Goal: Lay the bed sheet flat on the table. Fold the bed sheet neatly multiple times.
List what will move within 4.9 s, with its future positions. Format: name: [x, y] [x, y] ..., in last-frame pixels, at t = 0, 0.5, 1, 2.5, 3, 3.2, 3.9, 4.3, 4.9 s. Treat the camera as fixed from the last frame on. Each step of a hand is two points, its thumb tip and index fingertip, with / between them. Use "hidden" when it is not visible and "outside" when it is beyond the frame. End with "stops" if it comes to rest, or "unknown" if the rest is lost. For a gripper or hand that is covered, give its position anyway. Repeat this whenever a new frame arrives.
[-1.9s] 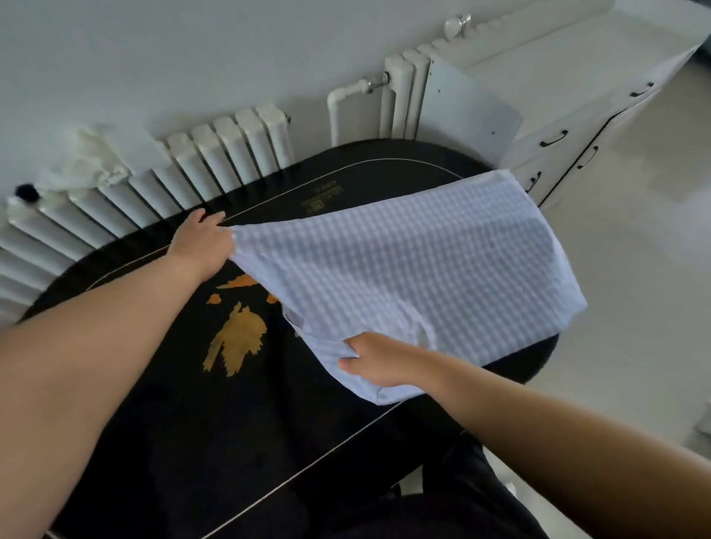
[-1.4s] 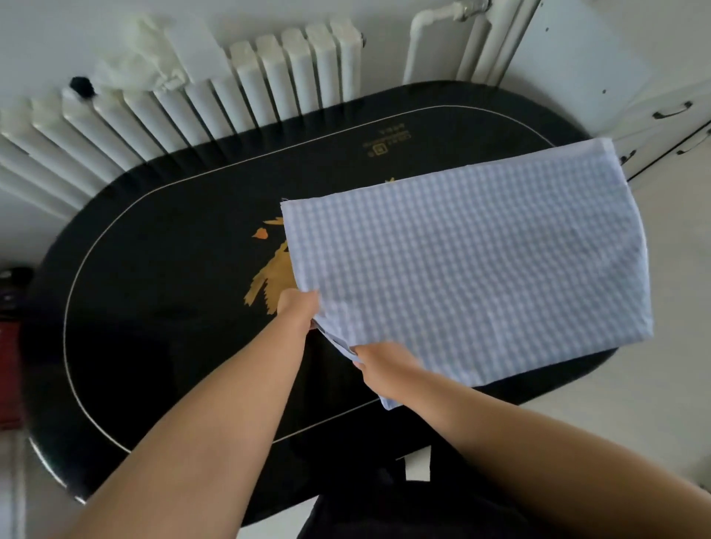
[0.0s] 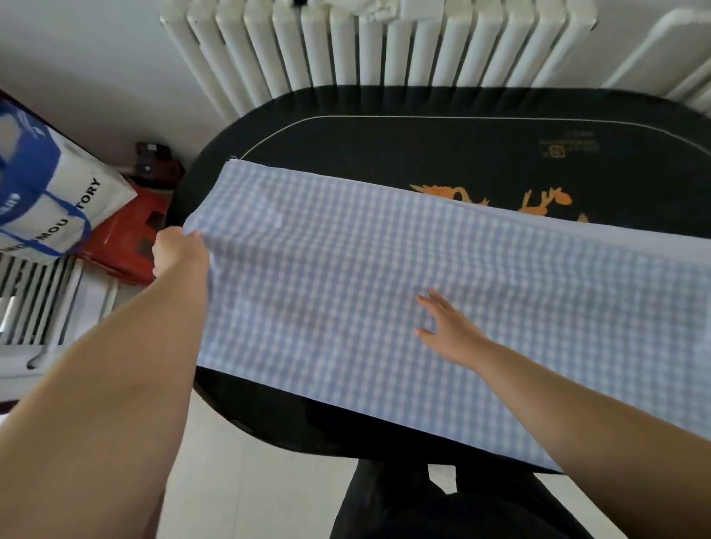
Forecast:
blue and white checked bed sheet: [444, 306] [449, 310] [449, 321] [650, 347] [588, 339] [573, 337] [612, 344] [618, 342] [614, 347]
left hand: [190, 234]/[177, 236] [433, 346]/[430, 311] [544, 355]/[547, 321] outside [625, 314]/[660, 272] [608, 309]/[587, 261] [626, 293]/[596, 253] [612, 280]/[595, 252] [612, 281]/[592, 254]
right hand: [414, 327]/[417, 293] [459, 338]/[453, 326] [659, 412]/[649, 399] outside outside outside outside outside outside

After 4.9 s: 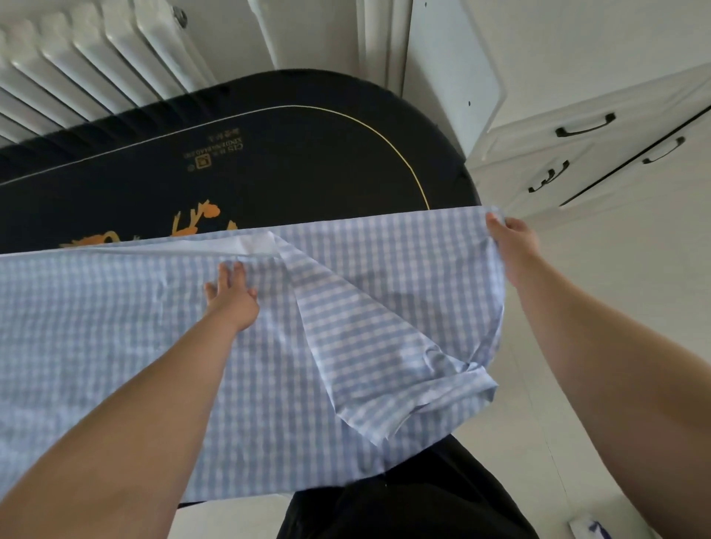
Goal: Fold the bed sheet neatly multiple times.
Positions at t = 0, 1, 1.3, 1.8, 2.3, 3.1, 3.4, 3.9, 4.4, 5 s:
blue and white checked bed sheet: [217, 367] [214, 339] [215, 336] [219, 342] [230, 341] [207, 362] [199, 368] [206, 354] [211, 347] [207, 352]
left hand: [251, 287]/[236, 262] [266, 302]/[242, 274] [288, 325]/[268, 300] [322, 358]/[269, 301] [322, 357]/[268, 301] [352, 402]/[314, 349] [351, 412]/[314, 349] [348, 408]/[316, 348] stops
right hand: [488, 216]/[489, 230] [460, 196]/[479, 181] [477, 279]/[480, 297] [494, 311]/[490, 325] [522, 328]/[530, 332] [496, 324]/[509, 356] [459, 368]/[490, 368] [494, 358]/[492, 359] [491, 358]/[481, 330] [474, 349]/[461, 338]

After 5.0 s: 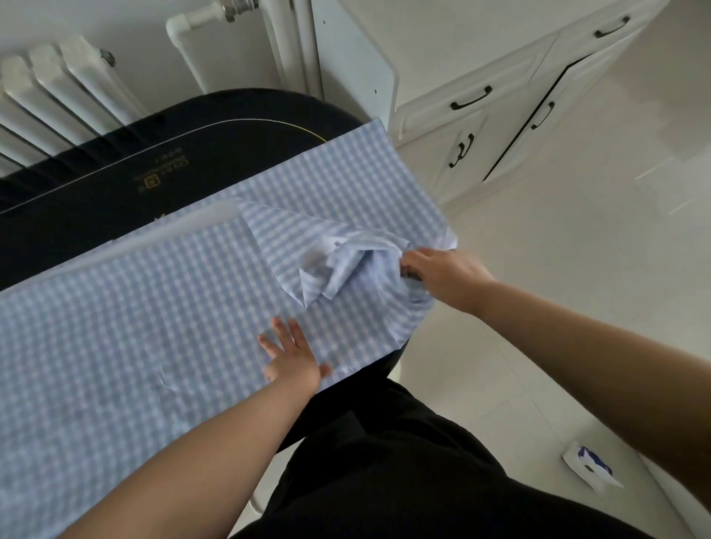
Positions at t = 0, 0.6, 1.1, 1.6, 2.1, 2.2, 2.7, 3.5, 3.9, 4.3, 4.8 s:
blue and white checked bed sheet: [189, 328] [186, 330] [193, 331] [214, 319] [221, 312] [222, 317] [214, 319] [213, 307] [222, 303] [230, 306] [256, 290]
left hand: [329, 361]/[290, 318] [331, 362]/[290, 318] [331, 364]/[291, 319] [330, 362]/[292, 317] [332, 362]/[292, 316] [331, 361]/[291, 315] [333, 356]/[291, 312] [332, 237]/[306, 212] [354, 288]/[317, 269] [370, 326]/[316, 307] [379, 333]/[319, 305]
right hand: [419, 273]/[407, 266] [471, 244]/[482, 242] [470, 246]/[467, 248] [492, 252]/[498, 258] [383, 257]/[369, 231] [367, 258]/[361, 252] [411, 189]/[416, 191] [405, 162]/[405, 162] [424, 225]/[435, 235] [457, 272]/[480, 272] [429, 239]/[452, 224]

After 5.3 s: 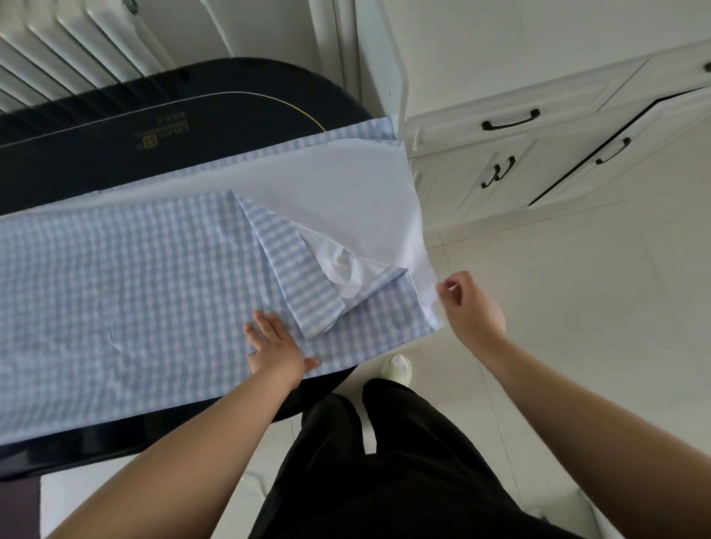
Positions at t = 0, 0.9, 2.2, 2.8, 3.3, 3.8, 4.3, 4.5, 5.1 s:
blue and white checked bed sheet: [167, 295] [170, 295] [163, 280] [187, 264] [195, 261] stops
left hand: [319, 358]/[267, 313] [306, 345]/[267, 311] [305, 250]/[311, 233] [300, 132]/[288, 120] [296, 160]/[287, 155] [275, 151]/[267, 158] [267, 144]/[262, 150] [273, 140]/[267, 148] [324, 249]/[329, 219]
right hand: [442, 287]/[449, 291] [421, 299]/[435, 319] [388, 251]/[390, 255] [405, 241]/[418, 245] [410, 237]/[417, 253] [413, 236]/[421, 257] [416, 211]/[414, 220] [408, 222]/[425, 234] [410, 311]/[423, 328]

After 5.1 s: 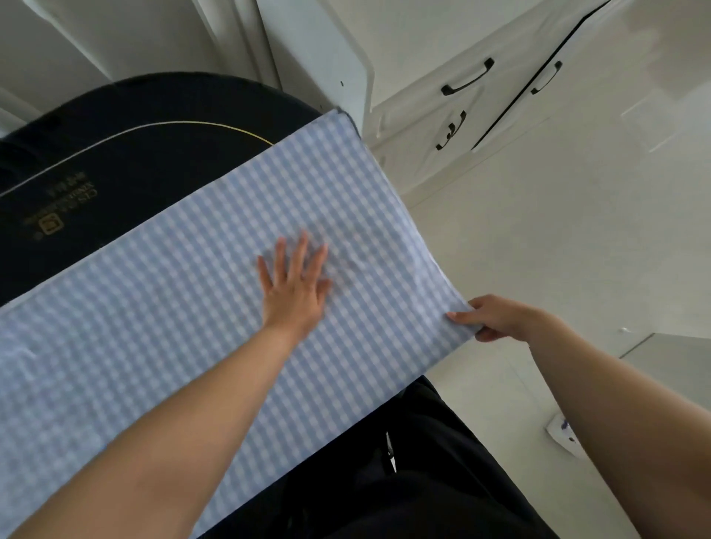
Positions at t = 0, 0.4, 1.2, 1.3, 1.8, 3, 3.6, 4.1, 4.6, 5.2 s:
blue and white checked bed sheet: [183, 350] [201, 360] [167, 415] [165, 421] [99, 485] outside outside outside [2, 484] [7, 476]
left hand: [328, 282]/[320, 247] [363, 321]/[349, 288] [347, 373]/[305, 352] [351, 376]/[308, 351] [342, 465]/[343, 423] [103, 492]/[87, 470] [93, 412]/[86, 422] [42, 374]/outside [21, 328]/[5, 337] [9, 318]/outside
right hand: [444, 316]/[457, 325] [446, 325]/[440, 324] [464, 319]/[465, 325] [455, 317]/[457, 318] [347, 357]/[336, 372] [128, 538]/[131, 502] [121, 397]/[113, 361] [118, 398]/[110, 366] [122, 397]/[119, 367] [122, 396]/[122, 366]

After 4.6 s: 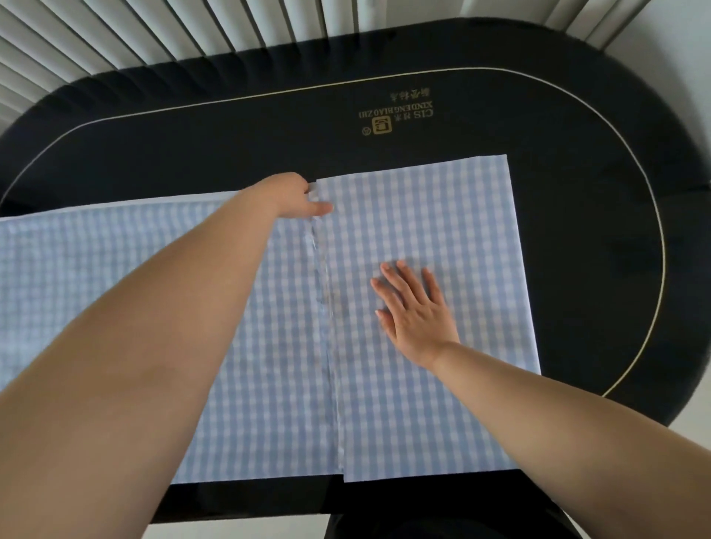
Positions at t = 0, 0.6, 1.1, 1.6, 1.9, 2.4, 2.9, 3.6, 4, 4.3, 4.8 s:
blue and white checked bed sheet: [267, 328] [271, 324] [273, 327] [257, 335] [260, 340] [246, 351] [227, 430] [322, 347] [326, 342] [324, 343] [337, 327]
left hand: [330, 206]/[304, 205] [318, 192]/[299, 187] [303, 266]/[284, 243] [202, 411]/[165, 397] [132, 446]/[85, 465] [45, 471]/[51, 465] [77, 474]/[92, 455] [237, 473]/[222, 422] [234, 487]/[214, 437] [228, 486]/[226, 445] [184, 440]/[147, 439]
right hand: [382, 309]/[379, 279] [382, 308]/[380, 279] [381, 305]/[378, 273] [283, 381]/[287, 341] [207, 463]/[195, 428] [155, 510]/[143, 473] [160, 495]/[152, 468] [321, 391]/[335, 400] [318, 402]/[337, 403] [323, 434]/[330, 395] [321, 471]/[333, 428]

